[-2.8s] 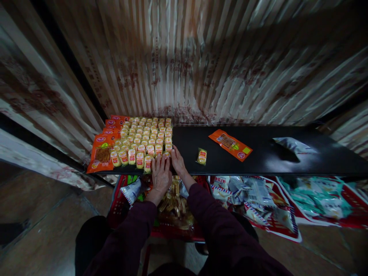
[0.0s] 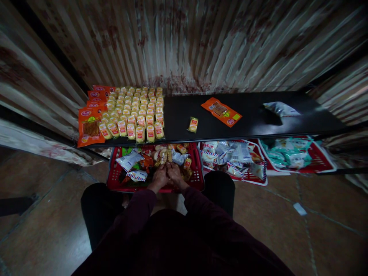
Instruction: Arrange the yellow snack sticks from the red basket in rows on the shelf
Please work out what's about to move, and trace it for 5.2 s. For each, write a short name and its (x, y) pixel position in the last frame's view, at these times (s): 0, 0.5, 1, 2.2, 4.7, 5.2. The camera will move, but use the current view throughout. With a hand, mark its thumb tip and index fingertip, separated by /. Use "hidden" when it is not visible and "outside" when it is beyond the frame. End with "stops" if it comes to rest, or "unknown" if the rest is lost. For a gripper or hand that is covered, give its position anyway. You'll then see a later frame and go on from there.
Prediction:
yellow snack packet with red label: (187, 163) (187, 163) hidden (185, 151) (172, 158) (170, 160)
left hand: (168, 176)/(170, 168) (169, 168)/(172, 161) (173, 159)/(175, 152) (181, 155)/(183, 149) (172, 160)/(173, 154) (166, 162)/(167, 158)
right hand: (168, 163)/(165, 165) (175, 161)/(173, 159) (179, 157)/(178, 153) (181, 154)/(179, 150) (173, 164)/(173, 156) (173, 167)/(174, 160)

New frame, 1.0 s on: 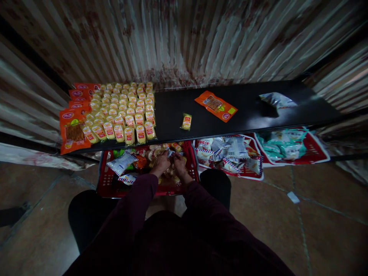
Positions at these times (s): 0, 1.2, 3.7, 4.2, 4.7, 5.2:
yellow snack packet with red label: hidden (180, 149) (166, 157) (163, 161) stops
left hand: (167, 159)/(169, 151) (176, 153)/(177, 146) (166, 160)/(167, 154) (160, 163)/(160, 159) (159, 163)/(159, 159) (160, 161)/(163, 160)
right hand: (174, 156)/(173, 152) (175, 153)/(174, 149) (167, 164)/(167, 156) (166, 168)/(168, 160) stops

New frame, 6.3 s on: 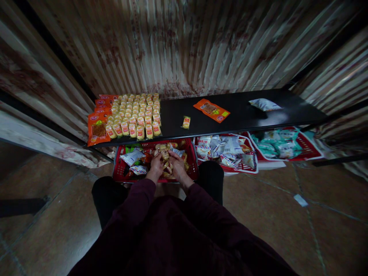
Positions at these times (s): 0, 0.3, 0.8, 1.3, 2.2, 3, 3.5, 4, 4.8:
yellow snack packet with red label: (165, 156) (165, 155) (165, 156) (166, 156) (168, 154) (169, 151) (170, 146) (168, 142) (171, 125)
left hand: (162, 153)/(163, 151) (164, 154)/(162, 151) (164, 155)/(163, 151) (166, 156)/(164, 150) (167, 156)/(164, 153) (169, 156)/(165, 153) (169, 152)/(166, 148) (167, 147)/(166, 144) (166, 133)/(169, 128)

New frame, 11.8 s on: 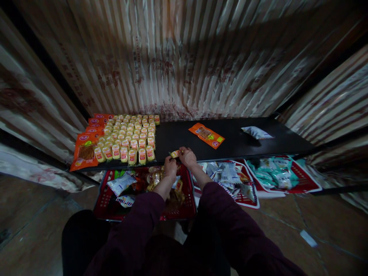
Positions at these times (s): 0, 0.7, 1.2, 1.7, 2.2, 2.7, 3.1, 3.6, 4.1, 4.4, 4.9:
yellow snack packet with red label: (175, 154) (171, 157) (171, 157) (170, 154) (172, 150) (171, 152) (169, 150) (169, 149) (168, 146) (167, 144) (165, 143)
right hand: (181, 152)/(180, 150) (176, 163)/(176, 161) (174, 165)/(173, 161) (173, 162)/(172, 157) (174, 160)/(172, 154) (174, 161)/(174, 150) (174, 160)/(172, 149) (174, 157)/(173, 149) (174, 158)/(169, 148) (172, 157)/(167, 147) (169, 152)/(166, 145)

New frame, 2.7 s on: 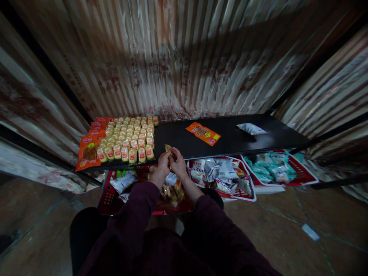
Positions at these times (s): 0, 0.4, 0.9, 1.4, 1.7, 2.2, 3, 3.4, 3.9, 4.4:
yellow snack packet with red label: (168, 150) (166, 148) (167, 147) (166, 145) (165, 143) (163, 142) stops
left hand: (171, 152)/(170, 153) (170, 150)/(169, 151) (169, 149)/(169, 150) (168, 149)/(168, 149) (166, 149)/(167, 148) (165, 147)/(165, 147) (164, 146)/(162, 143) stops
right hand: (171, 158)/(172, 148) (172, 157)/(170, 148) (172, 155)/(171, 147) (171, 155)/(167, 146) (170, 154)/(165, 145) (167, 150)/(164, 144) (165, 145)/(165, 144) (166, 145)/(165, 144) (167, 145)/(167, 141) (166, 144)/(166, 141)

